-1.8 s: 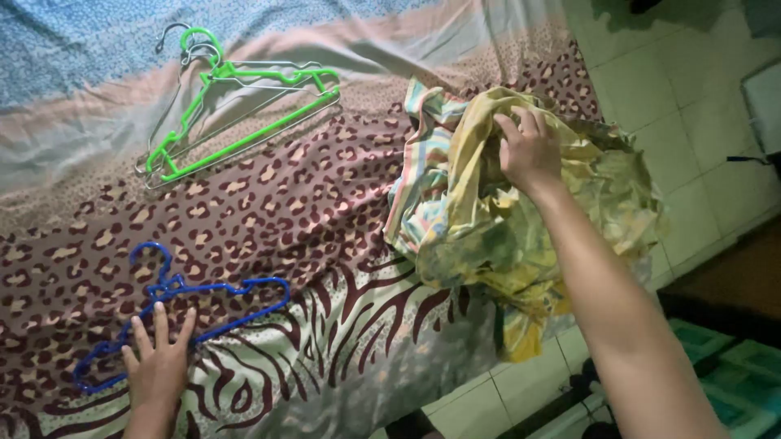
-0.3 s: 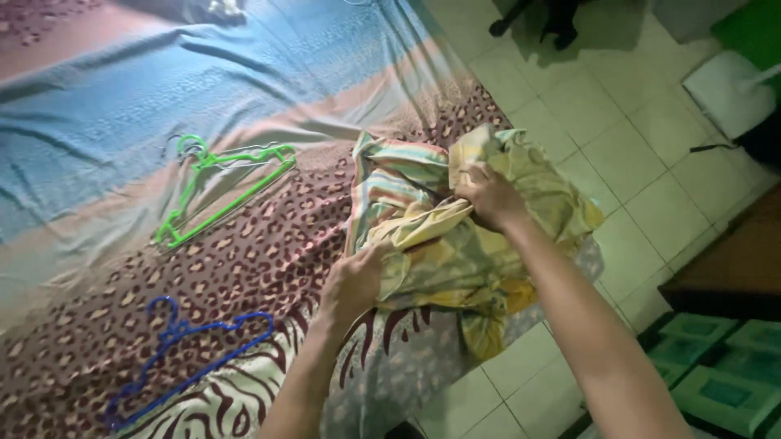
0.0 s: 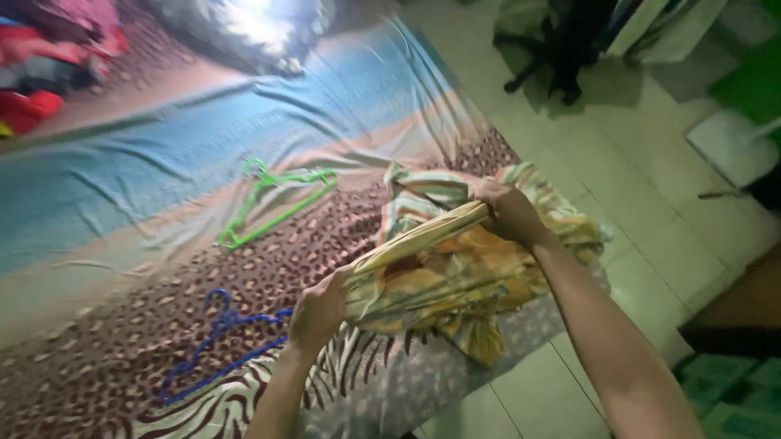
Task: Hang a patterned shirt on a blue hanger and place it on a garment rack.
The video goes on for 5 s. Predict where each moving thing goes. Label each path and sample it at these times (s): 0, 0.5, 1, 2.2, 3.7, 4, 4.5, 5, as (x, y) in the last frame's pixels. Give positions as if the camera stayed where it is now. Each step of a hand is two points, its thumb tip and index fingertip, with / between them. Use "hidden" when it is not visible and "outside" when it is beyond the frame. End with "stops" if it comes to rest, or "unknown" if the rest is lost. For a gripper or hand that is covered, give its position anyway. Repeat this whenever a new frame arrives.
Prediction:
yellow-orange patterned shirt: (451, 274) (314, 380) (214, 389) (170, 336) (187, 327) (162, 285) (190, 303) (164, 354)
left hand: (345, 287)/(350, 270) (190, 371)/(128, 305) (89, 311)/(78, 271) outside (17, 198)/outside outside outside outside
right hand: (474, 206)/(473, 200) (316, 221)/(308, 207) (178, 248)/(165, 227) (157, 121)/(148, 45) (61, 125)/(13, 95) (100, 56)/(57, 23) (216, 61)/(190, 29) (261, 147)/(244, 118)

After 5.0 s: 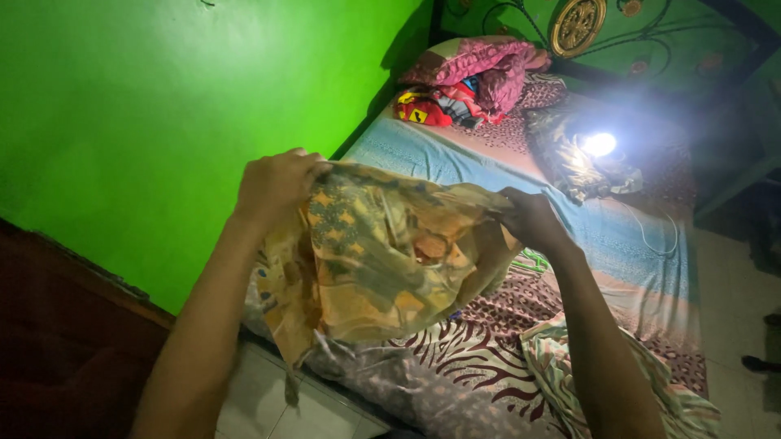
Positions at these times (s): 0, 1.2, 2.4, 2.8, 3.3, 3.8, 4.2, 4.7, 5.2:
yellow-orange patterned shirt: (384, 254) (390, 247) (373, 237) (366, 239) (388, 247) (433, 228) (447, 211) (434, 225) (431, 234)
left hand: (323, 167)/(323, 165) (403, 155)/(401, 145) (361, 134)/(356, 130) (393, 142)/(379, 140) (374, 159)/(361, 156) (336, 183)/(344, 180) (356, 152)/(361, 134) (357, 127)/(346, 124) (344, 146)/(341, 134)
right hand: (491, 215)/(495, 199) (430, 217)/(428, 193) (433, 215)/(450, 170) (397, 222)/(408, 189) (469, 184)/(471, 180) (572, 125)/(565, 112) (597, 122)/(599, 113) (595, 149)/(607, 136) (578, 170)/(575, 164)

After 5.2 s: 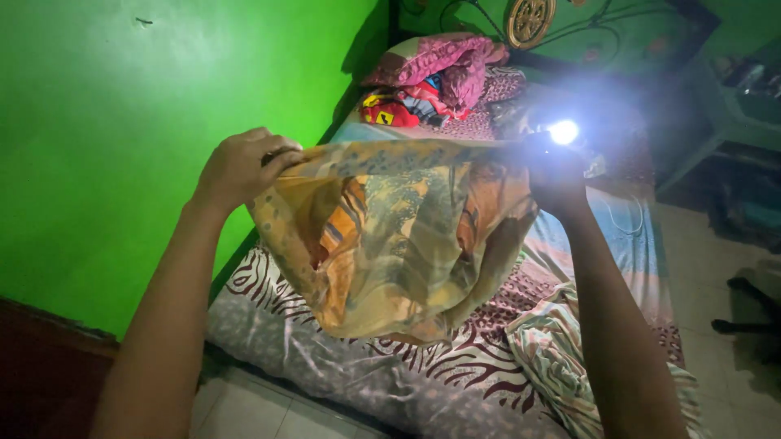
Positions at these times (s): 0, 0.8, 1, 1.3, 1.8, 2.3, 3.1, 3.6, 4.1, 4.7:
yellow-orange patterned shirt: (397, 234) (329, 283) (319, 309) (334, 335) (349, 326) (342, 301) (353, 247) (353, 249) (354, 206) (354, 212)
blue plastic hanger: (391, 313) (391, 313) (391, 313) (391, 313) (396, 323) (425, 263) (401, 197) (391, 171) (414, 160) (418, 136)
left hand: (298, 154)/(294, 142) (236, 216)/(233, 212) (251, 247)/(254, 243) (297, 295)/(298, 285) (321, 296)/(326, 289) (329, 241)/(327, 236) (334, 120)/(328, 113) (374, 141)/(372, 131) (391, 205)/(401, 178) (365, 114)/(356, 112)
right hand: (532, 159)/(529, 153) (419, 257)/(415, 259) (399, 303)/(400, 305) (402, 341)/(405, 343) (417, 346)/(427, 321) (437, 314)/(460, 285) (451, 255)/(462, 198) (432, 224)/(442, 172) (447, 210)/(463, 163) (466, 184)/(503, 137)

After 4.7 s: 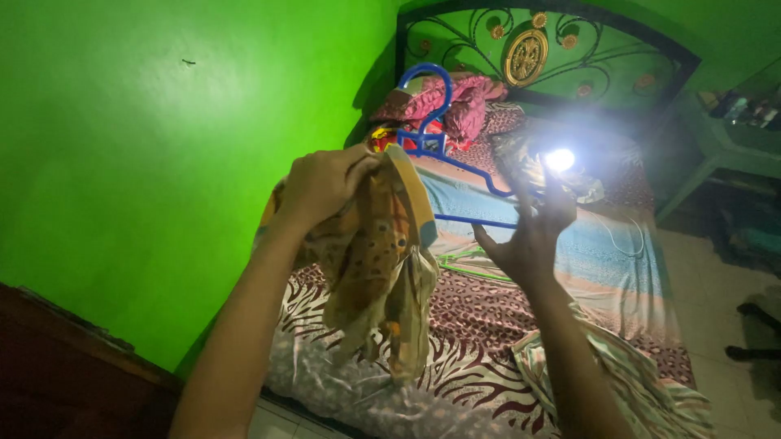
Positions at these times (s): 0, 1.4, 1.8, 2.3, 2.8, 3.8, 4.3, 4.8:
yellow-orange patterned shirt: (366, 256) (392, 261) (395, 260) (388, 251) (387, 261) (387, 266) (382, 271) (381, 285)
blue plastic hanger: (427, 180) (400, 181) (405, 175) (409, 170) (399, 151) (396, 164) (390, 161) (395, 188)
left hand: (376, 163)/(367, 160) (361, 179)/(353, 178) (365, 173)/(364, 162) (364, 161)/(356, 155) (393, 200)/(399, 181) (395, 210)/(400, 208) (380, 201)/(393, 204) (363, 227)/(386, 220)
right hand: (475, 225)/(510, 181) (424, 198)/(427, 184) (447, 205)/(442, 190) (432, 182)/(443, 135) (426, 170)/(432, 154) (424, 179)/(427, 146) (416, 191)/(426, 146) (443, 203)/(447, 190)

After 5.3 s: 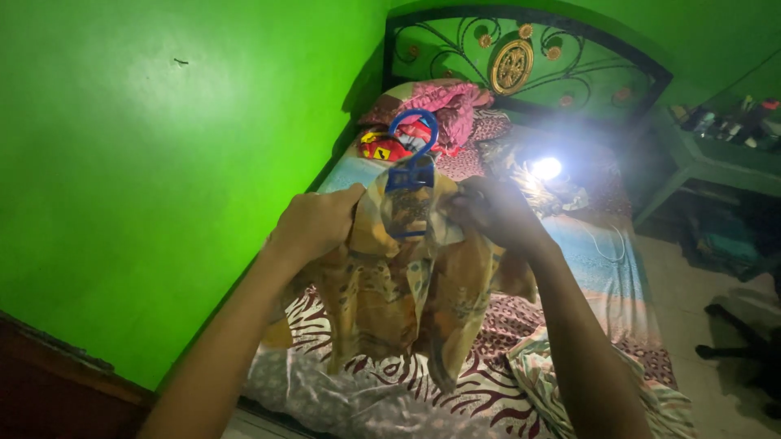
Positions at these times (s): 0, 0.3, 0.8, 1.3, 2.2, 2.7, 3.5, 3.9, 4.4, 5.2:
yellow-orange patterned shirt: (400, 287) (389, 278) (382, 275) (375, 257) (377, 252) (279, 294) outside outside outside outside
blue plastic hanger: (410, 195) (405, 185) (393, 184) (365, 164) (337, 157) (204, 180) outside outside outside outside
left hand: (349, 207)/(357, 194) (347, 196)/(353, 182) (336, 196)/(336, 190) (316, 198)/(313, 184) (290, 192)/(285, 175) (125, 234)/(111, 213) outside outside outside outside
right hand: (453, 206)/(457, 199) (446, 211)/(458, 168) (420, 188)/(423, 169) (390, 159)/(386, 138) (360, 143)/(352, 127) (242, 163)/(235, 142) outside outside outside outside

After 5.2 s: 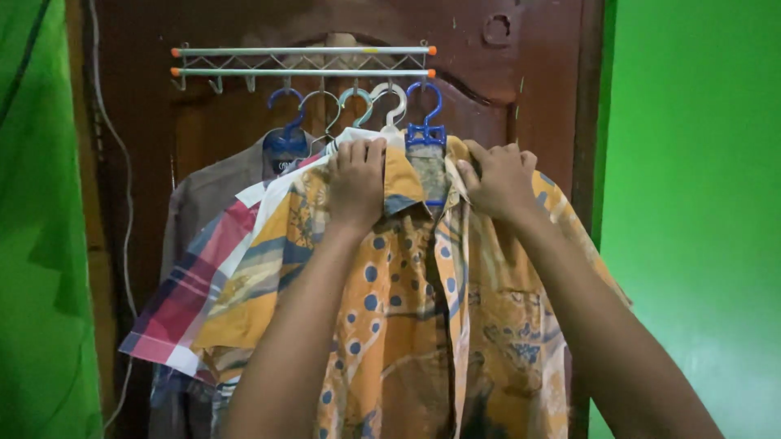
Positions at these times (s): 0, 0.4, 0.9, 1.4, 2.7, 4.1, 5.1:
blue plastic hanger: (426, 152) (423, 132) stops
left hand: (380, 162)/(383, 144) (431, 192)/(437, 183) (425, 198)/(420, 203) (423, 187)/(427, 187) (409, 195)/(410, 192) (417, 200)/(430, 191) (437, 203)/(446, 189)
right hand: (460, 165)/(467, 144) (432, 204)/(456, 196) (443, 225)/(453, 215) (459, 216)/(457, 211) (448, 209)/(454, 208) stops

